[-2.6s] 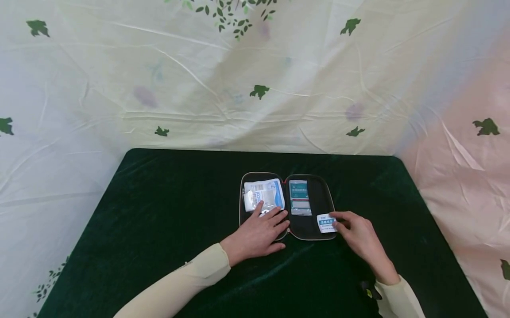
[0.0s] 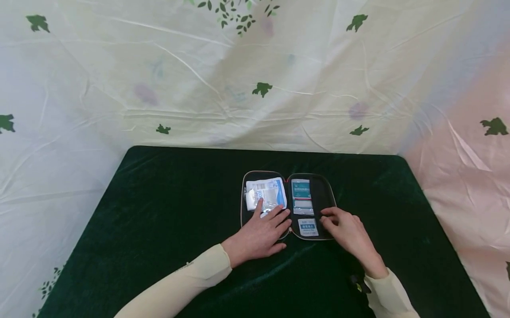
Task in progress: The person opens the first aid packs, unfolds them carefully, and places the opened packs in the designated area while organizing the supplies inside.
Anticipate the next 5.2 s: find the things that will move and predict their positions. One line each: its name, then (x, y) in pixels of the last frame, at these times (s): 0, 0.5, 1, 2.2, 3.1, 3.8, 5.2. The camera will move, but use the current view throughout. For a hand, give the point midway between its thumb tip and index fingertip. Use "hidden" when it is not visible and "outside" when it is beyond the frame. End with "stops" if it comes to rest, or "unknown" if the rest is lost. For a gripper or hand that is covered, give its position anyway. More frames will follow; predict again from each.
small white wipe sachet: hidden (267, 223) (267, 223) (265, 226) (301, 214) (324, 215) (328, 223)
left hand: (290, 234) (272, 215) (258, 226) (253, 235) (284, 233) (295, 243) (294, 244)
right hand: (323, 216) (306, 210) (277, 215) (268, 220) (308, 208) (332, 206) (336, 216)

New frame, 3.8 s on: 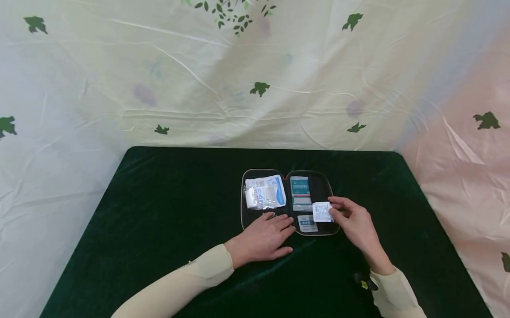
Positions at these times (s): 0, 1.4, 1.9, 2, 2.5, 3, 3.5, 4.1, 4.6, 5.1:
small white wipe sachet: (323, 212) (327, 220) (324, 222) (323, 222) (315, 223) (307, 223) (306, 223) (306, 223) (306, 223) hidden
left hand: (295, 240) (294, 241) (293, 243) (293, 243) (295, 241) (294, 240) (295, 240) (295, 241) (278, 222) (256, 200)
right hand: (331, 203) (335, 212) (330, 215) (328, 215) (322, 216) (320, 216) (317, 217) (317, 213) (303, 202) (278, 197)

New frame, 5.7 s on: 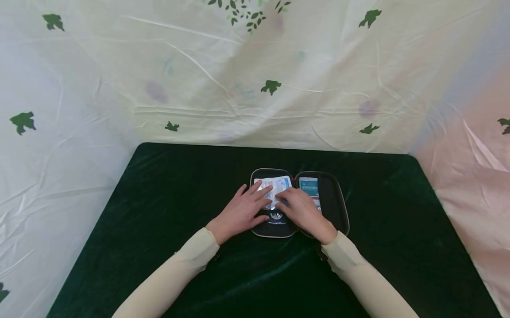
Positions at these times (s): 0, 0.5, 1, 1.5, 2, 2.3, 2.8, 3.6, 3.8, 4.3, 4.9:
right hand: (276, 201) (280, 199) (283, 197) (283, 205) (285, 211) (282, 208) (268, 208) stops

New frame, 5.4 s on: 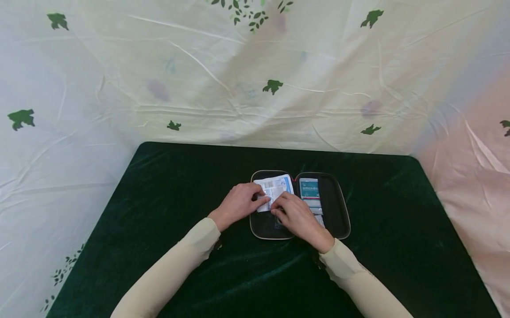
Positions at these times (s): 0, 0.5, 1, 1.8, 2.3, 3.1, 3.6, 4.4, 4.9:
large white-and-blue dressing packet: (273, 192) (273, 192) (274, 191) (274, 191) (274, 191) (275, 192) (273, 193) (283, 183) (287, 185)
left hand: (267, 199) (264, 204) (267, 220) (268, 223) (268, 224) (268, 224) (268, 224) (261, 198) (264, 191)
right hand: (272, 212) (272, 211) (272, 210) (272, 211) (273, 208) (291, 188) (286, 190) (298, 184) (301, 185)

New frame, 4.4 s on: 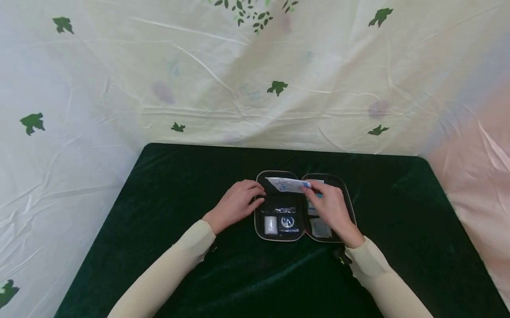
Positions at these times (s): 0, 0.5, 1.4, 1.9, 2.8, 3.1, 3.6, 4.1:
large white-and-blue dressing packet: (288, 185) (292, 187) (280, 201) (278, 203) (277, 197) (277, 195) (278, 194) (280, 192)
left hand: (265, 200) (268, 193) (267, 188) (267, 189) (268, 190) (269, 193) (277, 192) (277, 192)
right hand: (303, 186) (307, 187) (294, 204) (283, 213) (273, 207) (272, 205) (290, 213) (290, 216)

